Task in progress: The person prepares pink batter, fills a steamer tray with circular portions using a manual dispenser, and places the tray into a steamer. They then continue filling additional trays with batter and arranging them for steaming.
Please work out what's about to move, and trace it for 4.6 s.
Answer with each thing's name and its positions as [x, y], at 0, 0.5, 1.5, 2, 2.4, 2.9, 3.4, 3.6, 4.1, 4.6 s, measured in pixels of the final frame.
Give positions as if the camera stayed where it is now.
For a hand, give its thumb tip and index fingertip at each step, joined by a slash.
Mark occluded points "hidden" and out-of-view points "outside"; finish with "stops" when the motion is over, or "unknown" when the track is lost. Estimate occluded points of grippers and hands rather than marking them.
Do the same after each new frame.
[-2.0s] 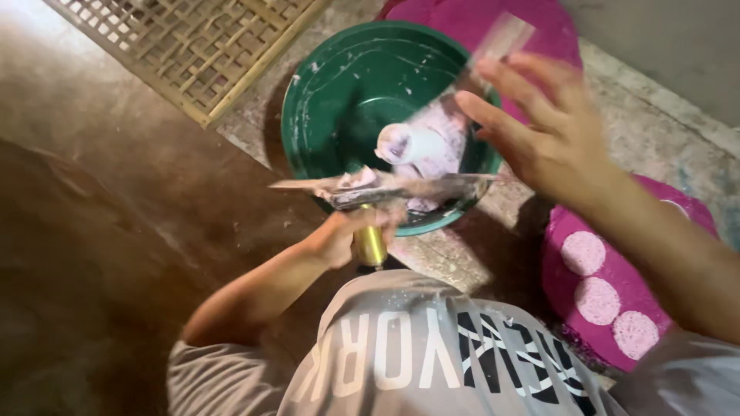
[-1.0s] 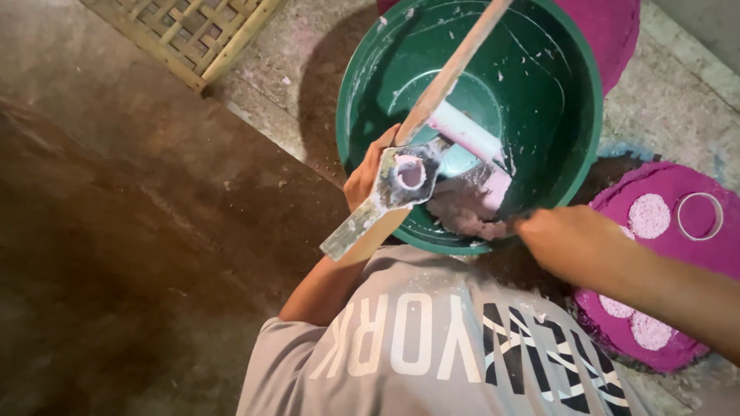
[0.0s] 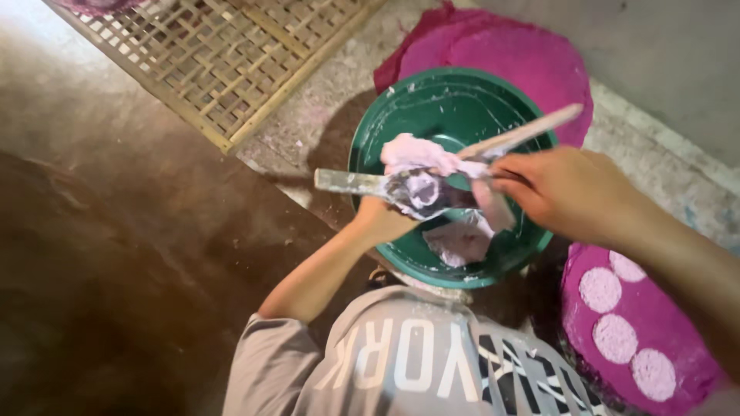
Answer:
wooden batter press with brass nozzle: [425, 185] [430, 189] [432, 172] [436, 173] [415, 172] [406, 144] [407, 116] [428, 118] [415, 128] [518, 242]
batter-coated wooden spatula: [465, 168] [449, 186] [458, 186] [447, 189] [465, 177] [456, 176] [441, 176] [449, 160] [464, 185] [466, 204]
left hand: [439, 202]/[434, 166] [440, 211]/[443, 173] [441, 191]/[444, 162] [438, 198]/[446, 151] [419, 172]/[417, 127] [413, 157]/[412, 123] [417, 125]/[402, 76] [427, 130]/[411, 78] [404, 123]/[405, 83] [479, 276]/[501, 260]
right hand: [498, 188]/[486, 180] [475, 217]/[475, 207] [513, 205]/[508, 196] [495, 221]/[501, 210] [572, 219]/[555, 201] [511, 198]/[495, 179] [470, 203]/[462, 179] [468, 187]/[464, 166] [498, 209]/[487, 190] [640, 241]/[587, 168]

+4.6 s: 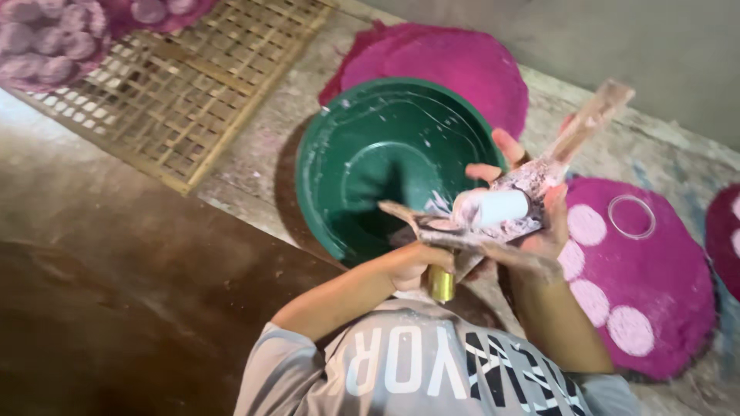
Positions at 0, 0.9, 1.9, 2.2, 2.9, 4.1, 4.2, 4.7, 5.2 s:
wooden batter press with brass nozzle: [474, 225] outside outside outside outside [653, 240] [653, 242] [661, 237] [671, 244]
batter-coated wooden spatula: [452, 202] [494, 234] stops
white ring mold: [631, 216] [631, 216] [631, 216] [631, 216] [629, 252] [639, 249] stops
round steamer tray with pink cloth liner: [619, 277] [619, 277] [620, 281] [637, 286] [665, 279] stops
left hand: [452, 266]/[469, 246] [680, 316]/[704, 295] [581, 209]/[587, 205] [563, 253]/[548, 243] [617, 280]/[623, 271] [573, 173]/[588, 175] [569, 178]/[585, 180] [590, 166]/[606, 171] [596, 174]/[612, 176]
right hand: [567, 199]/[514, 144] outside/[727, 384] outside outside outside [702, 258]/[687, 307] [700, 258]/[689, 310] [699, 258]/[681, 285] [704, 261]/[695, 303]

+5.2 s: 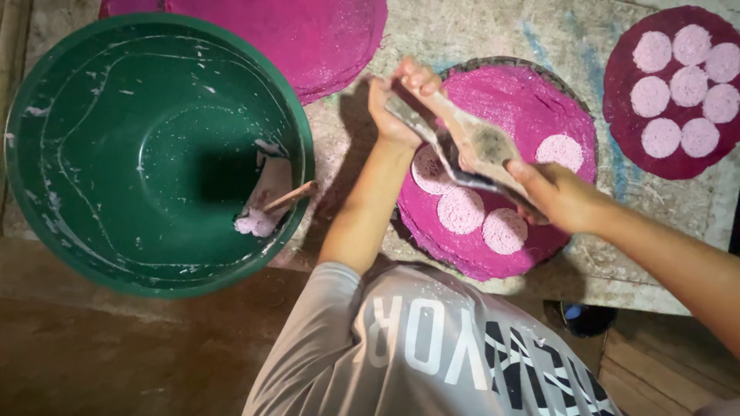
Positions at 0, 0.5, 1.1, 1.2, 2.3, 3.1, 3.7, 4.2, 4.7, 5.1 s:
wooden batter press with brass nozzle: [476, 150] [466, 141] [618, 200] [635, 214] [574, 210] [561, 160] [556, 155] [554, 141] [664, 189] [701, 233]
white ring mold: [435, 171] [435, 171] [450, 174] [455, 172] [521, 179] [521, 179] [521, 179] [521, 179] [515, 176] [510, 118]
left hand: [385, 74]/[402, 73] [384, 57]/[412, 55] [440, 200]/[454, 131] [443, 199]/[457, 132] [530, 92]/[594, 107] [486, 79]/[504, 100] [481, 70]/[502, 92] [488, 44]/[519, 74] [500, 203]/[537, 141] [515, 165]/[542, 82]
right hand: [509, 164]/[509, 204] [503, 160]/[497, 187] [655, 260]/[583, 215] [670, 275]/[597, 227] [620, 230]/[568, 242] [598, 177]/[592, 210] [590, 169]/[582, 201] [585, 161]/[570, 182] [684, 248]/[618, 222] [695, 283]/[638, 257]

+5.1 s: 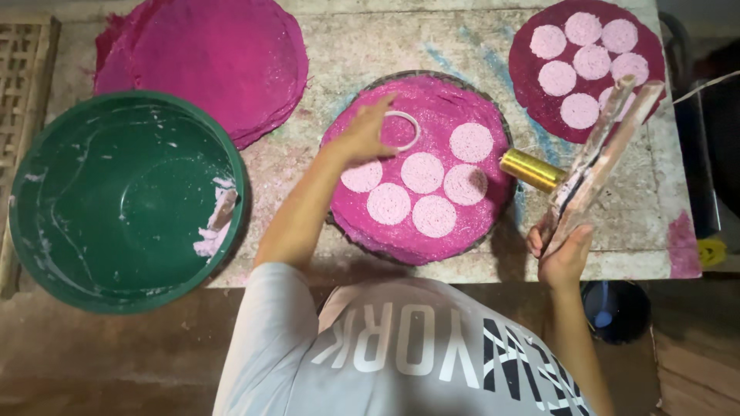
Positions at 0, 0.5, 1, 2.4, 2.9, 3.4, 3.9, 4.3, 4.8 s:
wooden batter press with brass nozzle: [578, 185] [410, 338] [202, 390] outside [4, 299] [62, 281] outside [53, 282] [62, 277]
batter-coated wooden spatula: [221, 210] [221, 210] [221, 210] [205, 244] [111, 254] [75, 276] [37, 273] [54, 287] [55, 291]
white ring mold: [398, 131] [365, 143] stops
left hand: [402, 164]/[403, 96] [410, 339]/[422, 320] [168, 405]/[182, 380] [9, 290]/outside [25, 291]/outside [91, 285]/[62, 257] [31, 292]/outside [80, 295]/[42, 253] [87, 290]/[37, 248]
right hand: [586, 230]/[543, 222] [470, 337]/[468, 285] [284, 406]/[301, 360] [200, 251]/[206, 246] [64, 262]/[87, 260] [60, 294]/[51, 287] [38, 282]/[30, 278] [49, 287]/[42, 285] [56, 296]/[48, 290]

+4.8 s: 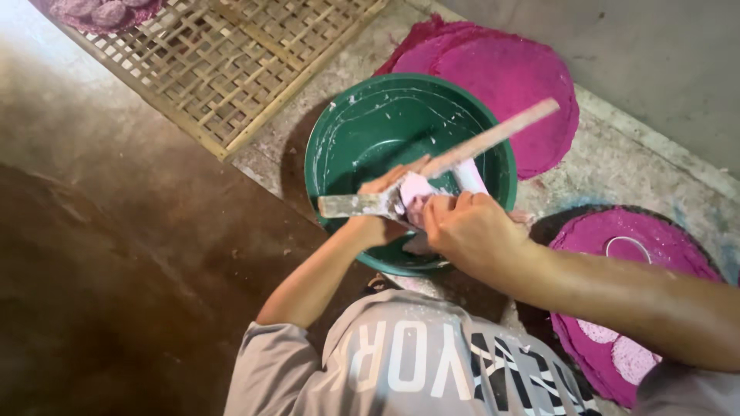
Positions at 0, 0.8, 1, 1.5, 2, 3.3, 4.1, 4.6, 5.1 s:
wooden batter press with brass nozzle: [414, 194] [404, 179] [361, 144] [394, 138] [374, 118] outside outside outside [701, 314]
batter-coated wooden spatula: [423, 206] [429, 189] [449, 159] [436, 150] [453, 214] [479, 229] stops
white ring mold: [628, 255] [628, 255] [628, 255] [628, 255] [628, 255] [628, 255] [605, 281] [603, 288] [599, 295]
left hand: [420, 216]/[422, 162] [410, 189]/[406, 132] [384, 151]/[360, 94] [395, 149]/[390, 114] [394, 150]/[393, 129] [634, 277]/[649, 251] [580, 302]/[604, 277] [610, 289]/[630, 264] [654, 225]/[677, 216]
right hand: [458, 219]/[460, 212] [464, 208]/[460, 195] [498, 186]/[492, 165] [456, 186]/[452, 165] [474, 220]/[474, 205] outside outside/[736, 384] outside/[695, 369] outside/[684, 371]

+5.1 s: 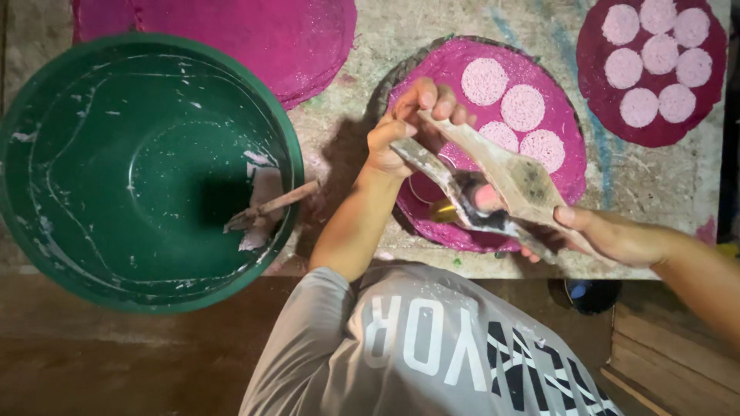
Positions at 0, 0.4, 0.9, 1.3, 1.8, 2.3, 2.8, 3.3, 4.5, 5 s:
wooden batter press with brass nozzle: [497, 194] [466, 165] [469, 166] [447, 165] [467, 160] [512, 157] [678, 186] [606, 153] [472, 90] [479, 87]
white ring mold: [431, 181] [431, 181] [431, 181] [431, 181] [431, 181] [431, 181] [450, 147] [467, 130] [459, 126] [459, 126]
left hand: [408, 130]/[426, 105] [350, 96]/[374, 99] [371, 95]/[389, 101] [348, 88]/[370, 95] [367, 83]/[391, 89] [432, 177]/[447, 125] [449, 177]/[452, 109] [473, 137]/[478, 69] [379, 28]/[399, 44] [390, 30]/[409, 42]
right hand: [556, 206]/[517, 230] [513, 187]/[498, 212] [508, 185]/[517, 221] [483, 188]/[485, 216] [503, 176]/[508, 208] [577, 207]/[524, 192] [736, 254]/[631, 209] [647, 204]/[577, 193] [505, 108]/[509, 129] [516, 102]/[516, 122]

